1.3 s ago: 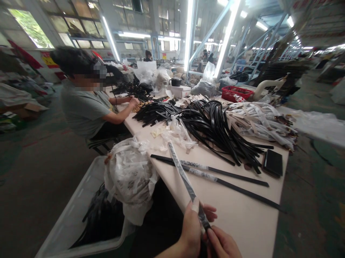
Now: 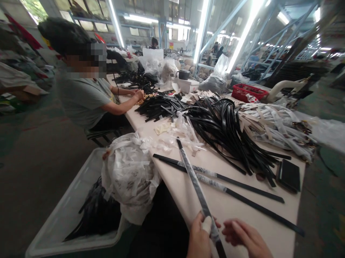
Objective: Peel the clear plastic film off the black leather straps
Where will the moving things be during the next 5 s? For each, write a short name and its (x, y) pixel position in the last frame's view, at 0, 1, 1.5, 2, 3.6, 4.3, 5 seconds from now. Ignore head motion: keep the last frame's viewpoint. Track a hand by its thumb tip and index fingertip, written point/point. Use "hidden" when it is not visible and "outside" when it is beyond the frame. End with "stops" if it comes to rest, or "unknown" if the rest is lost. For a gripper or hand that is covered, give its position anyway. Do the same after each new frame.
black leather strap: (208, 217) (188, 203) (217, 192) (210, 174) (219, 176) stops
black leather strap: hidden hidden hidden hidden hidden (215, 226) (204, 220)
clear plastic sleeve: (195, 183) (186, 220) (195, 205) (193, 171) (209, 170) stops
clear plastic sleeve: hidden hidden hidden hidden hidden (185, 144) (187, 163)
left hand: (214, 217)/(215, 221) (202, 167)/(205, 167) (218, 195)/(215, 200) (209, 178)/(211, 171) (186, 158)/(188, 156) (177, 149)/(183, 147) (185, 179)/(190, 173)
right hand: (228, 211)/(220, 218) (202, 148)/(197, 150) (318, 156)/(296, 155) (272, 173)/(274, 169) unknown

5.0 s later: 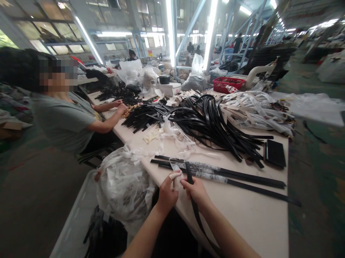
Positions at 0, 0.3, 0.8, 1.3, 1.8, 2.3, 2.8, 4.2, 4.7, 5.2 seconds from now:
black leather strap: (198, 219) (202, 225) (206, 236) (210, 254) (204, 247) (200, 237) (197, 241) (201, 236) (195, 229) (195, 222)
clear plastic sleeve: (175, 166) (180, 174) (179, 173) (180, 175) (187, 178) (181, 180) (172, 183) (174, 174) (173, 169) (177, 173)
left hand: (176, 182)/(179, 175) (182, 182)/(184, 186) (184, 178)/(185, 182) (183, 178)/(184, 181) (189, 187)/(189, 195) (186, 195)/(188, 206) (182, 205)/(184, 221) (184, 185)/(190, 191) (183, 188)/(190, 194) (190, 191)/(195, 197)
right hand: (181, 179)/(183, 182) (186, 185)/(188, 189) (198, 188)/(193, 193) (192, 204)/(189, 214) (191, 200)/(188, 208) (193, 214)/(190, 224) (192, 225)/(190, 239) (194, 215)/(194, 228) (191, 214)/(190, 234) (191, 209)/(189, 217)

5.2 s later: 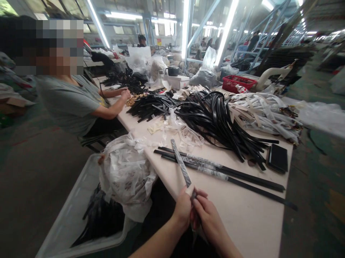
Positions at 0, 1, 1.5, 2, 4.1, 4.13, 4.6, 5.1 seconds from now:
black leather strap: (196, 211) (192, 208) (187, 201) (185, 183) (182, 163) (183, 165) (184, 179) (183, 162)
clear plastic sleeve: (181, 164) (176, 161) (174, 163) (174, 148) (175, 149) (176, 149) (177, 147) (182, 149)
left hand: (192, 183)/(196, 189) (186, 180)/(190, 182) (177, 149)/(180, 153) (177, 146)/(180, 150) (179, 147)/(182, 151) (179, 148)/(182, 152) (183, 149)/(188, 153) (188, 158)/(192, 159)
right hand: (192, 199)/(190, 206) (189, 193)/(184, 195) (182, 177)/(180, 180) (176, 154)/(175, 160) unknown

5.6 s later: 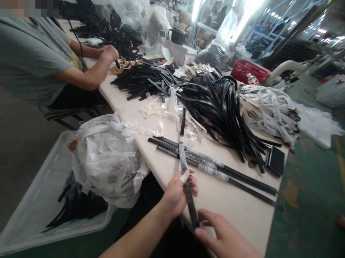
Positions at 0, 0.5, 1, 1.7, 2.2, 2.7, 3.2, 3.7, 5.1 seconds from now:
black leather strap: (185, 176) (192, 186) (213, 181) (203, 166) stops
clear plastic sleeve: (183, 156) (187, 169) (199, 168) stops
clear plastic sleeve: hidden hidden hidden (189, 147) (178, 140) (182, 148) (187, 143) (190, 141) (196, 147)
left hand: (190, 170)/(192, 172) (206, 200)/(211, 213) (187, 152)/(190, 150) (176, 145)/(174, 144) (174, 142)/(173, 139) (184, 151)/(184, 157) (192, 160)/(186, 165) (199, 163)/(197, 164) (202, 159)/(203, 162)
right hand: (201, 218)/(198, 215) (204, 235)/(195, 241) unknown

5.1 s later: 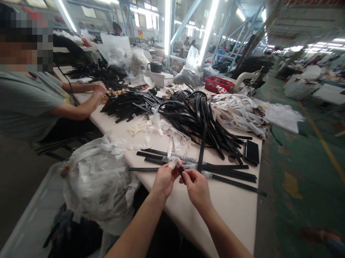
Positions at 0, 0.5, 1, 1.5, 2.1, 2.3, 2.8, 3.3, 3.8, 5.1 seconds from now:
black leather strap: (198, 197) (201, 200) (199, 229) (192, 236) (194, 232) (194, 228) (190, 225) (189, 221) (190, 220) (187, 195)
clear plastic sleeve: (172, 150) (166, 157) (170, 172) (167, 172) (171, 173) (169, 165) (170, 168) (173, 171) (176, 179) (171, 152)
left hand: (177, 159)/(180, 162) (173, 164)/(175, 166) (179, 189)/(183, 195) (178, 200)/(182, 204) (189, 204)/(190, 211) (182, 191)/(189, 197) (186, 198)/(189, 204) (185, 196)/(188, 197) (178, 185)/(184, 186) (188, 203)/(191, 202)
right hand: (184, 172)/(182, 175) (183, 180)/(184, 185) (183, 206)/(182, 221) (184, 220)/(181, 232) (191, 220)/(187, 232) (190, 215)/(187, 228) (189, 216)/(187, 230) (190, 216)/(187, 230) (190, 217)/(187, 232) (173, 164)/(172, 168)

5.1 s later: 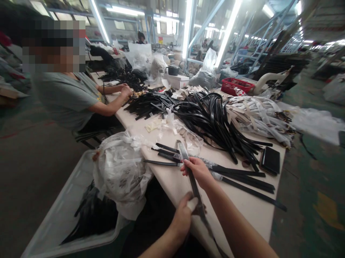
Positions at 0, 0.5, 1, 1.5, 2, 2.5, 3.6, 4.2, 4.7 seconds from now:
black leather strap: (195, 190) (177, 214) (193, 173) (195, 160) (197, 164) stops
black leather strap: hidden hidden hidden hidden (227, 124) (226, 121) hidden (197, 168) (197, 170)
clear plastic sleeve: (182, 149) (187, 239) (175, 185) (188, 160) (190, 167) (190, 167) (190, 167) hidden hidden
clear plastic sleeve: hidden hidden hidden hidden hidden hidden (166, 124) (183, 137) (183, 134)
left hand: (195, 195)/(198, 196) (191, 149)/(194, 156) (202, 172)/(198, 181) (201, 164)/(208, 155) (199, 173)/(206, 158) (193, 178)/(203, 161) (169, 128)/(167, 130) (187, 139)/(186, 144) (190, 138)/(188, 143)
right hand: (184, 158)/(183, 162) (195, 151)/(191, 147) (301, 136)/(285, 138) (266, 164)/(267, 163) (235, 152)/(234, 152) (232, 154)/(231, 152) unknown

